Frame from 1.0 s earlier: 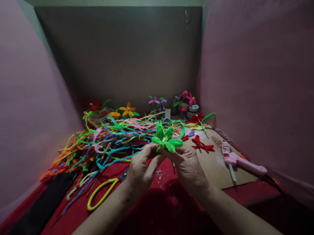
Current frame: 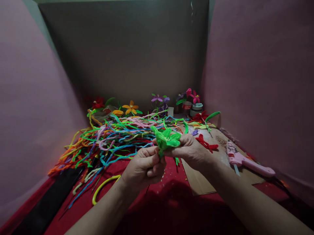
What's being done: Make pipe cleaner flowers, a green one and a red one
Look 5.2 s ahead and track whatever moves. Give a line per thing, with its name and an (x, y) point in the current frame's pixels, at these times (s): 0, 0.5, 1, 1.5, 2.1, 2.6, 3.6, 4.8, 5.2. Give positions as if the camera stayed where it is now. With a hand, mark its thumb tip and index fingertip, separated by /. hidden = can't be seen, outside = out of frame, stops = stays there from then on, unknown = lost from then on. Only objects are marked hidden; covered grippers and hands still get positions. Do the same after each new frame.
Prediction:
green pipe cleaner flower: (165, 140) (157, 132) (156, 133) (157, 134) (158, 133) (157, 135) (154, 139) (155, 136) (161, 131)
left hand: (160, 155)/(161, 163) (155, 141)/(154, 149) (155, 141)/(154, 149) (157, 143)/(158, 150) (156, 142)/(154, 151) (157, 144)/(156, 149) (149, 138)/(147, 139) (158, 146)/(158, 149) (147, 144)/(145, 139)
right hand: (166, 154)/(161, 152) (153, 139)/(151, 142) (156, 141)/(154, 145) (157, 142)/(156, 146) (156, 141)/(152, 146) (157, 142)/(154, 144) (153, 148)/(149, 149) (156, 146)/(154, 151) (159, 137)/(157, 140)

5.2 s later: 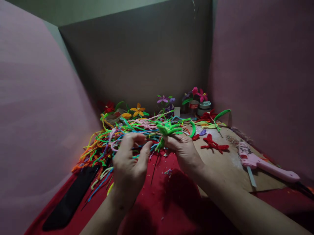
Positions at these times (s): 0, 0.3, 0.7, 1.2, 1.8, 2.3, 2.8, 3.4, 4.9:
green pipe cleaner flower: (166, 132) (166, 134) (160, 133) (159, 136) (162, 135) (162, 136) (164, 136) (164, 136) (160, 138)
left hand: (153, 145)/(150, 140) (161, 148)/(164, 147) (156, 145)/(159, 146) (159, 144)/(160, 151) (162, 147)/(161, 155) (162, 147)/(162, 154) (163, 147)/(164, 155) (163, 147)/(162, 155) (152, 149)/(160, 149)
right hand: (164, 138)/(162, 141) (163, 140)/(161, 145) (159, 141)/(155, 140) (160, 146)/(158, 147) (162, 144)/(160, 146) (162, 146)/(159, 148) (163, 144)/(163, 150) (162, 144)/(158, 144) (158, 147)/(158, 155)

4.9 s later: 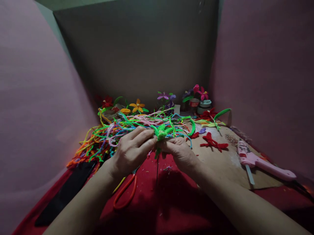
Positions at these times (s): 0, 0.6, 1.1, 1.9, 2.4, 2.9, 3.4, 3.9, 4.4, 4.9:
green pipe cleaner flower: (161, 134) (163, 131) (162, 139) (163, 144) (162, 149) (159, 153) (157, 157) (157, 158) (163, 138) (163, 139)
left hand: (153, 145)/(161, 145) (168, 148)/(169, 145) (155, 123)/(154, 123) (154, 135)/(153, 133) (157, 143)/(156, 135) (162, 141)/(162, 141) (161, 133)/(163, 128) (175, 147)/(165, 151) (171, 144)/(158, 115) (179, 154)/(170, 127)
right hand: (159, 143)/(158, 152) (160, 142)/(159, 151) (164, 146)/(173, 159) (163, 149)/(164, 161) (162, 156)/(162, 167) (159, 159)/(163, 172) (158, 160)/(168, 173) (160, 163)/(177, 172) (163, 147)/(170, 160) (163, 149)/(179, 158)

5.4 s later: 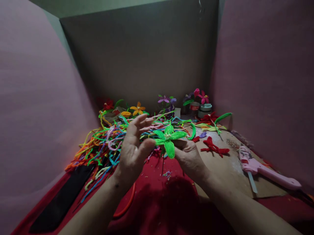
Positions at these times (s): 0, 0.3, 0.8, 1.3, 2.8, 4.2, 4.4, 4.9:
left hand: (152, 137)/(147, 117) (148, 136)/(146, 129) (168, 160)/(177, 154) (161, 144)/(166, 137) (163, 147)/(165, 155) (159, 152)/(163, 156) (162, 150)/(164, 156) (163, 147)/(165, 154)
right hand: (164, 146)/(159, 145) (166, 142)/(161, 139) (166, 148)/(163, 146) (164, 149)/(161, 153) (166, 141)/(166, 149) (163, 147)/(161, 150) (164, 146)/(163, 154) (164, 147)/(164, 150)

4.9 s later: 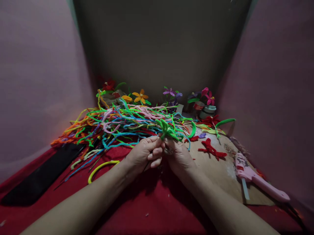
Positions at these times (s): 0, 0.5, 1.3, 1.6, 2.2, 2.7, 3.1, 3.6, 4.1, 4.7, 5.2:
right hand: (165, 139)/(165, 142) (164, 138)/(167, 143) (162, 134)/(163, 140) (163, 137)/(165, 142) (163, 137)/(164, 140) (164, 138)/(163, 136) (166, 137)/(163, 138) (167, 138)/(161, 137) (165, 139)/(162, 138) (165, 141)/(164, 144) (165, 142)/(161, 141)

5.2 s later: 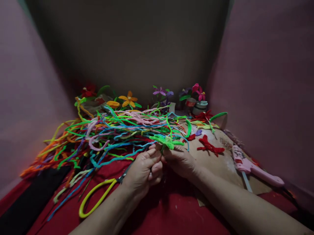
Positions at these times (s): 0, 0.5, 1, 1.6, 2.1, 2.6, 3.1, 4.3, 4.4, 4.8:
green pipe cleaner flower: (167, 142) (164, 143) (163, 144) (163, 147) (167, 136) (166, 137) (172, 138) (168, 140) stops
left hand: (164, 150)/(162, 159) (160, 154)/(158, 162) (161, 158)/(162, 170) unknown
right hand: (164, 152)/(160, 150) (161, 154)/(159, 154) (162, 153)/(156, 152) (161, 157)/(163, 168) (165, 145)/(165, 150) (163, 147)/(163, 150) (170, 146)/(168, 149) (173, 149)/(170, 153) (173, 153)/(169, 152) (171, 151)/(167, 151)

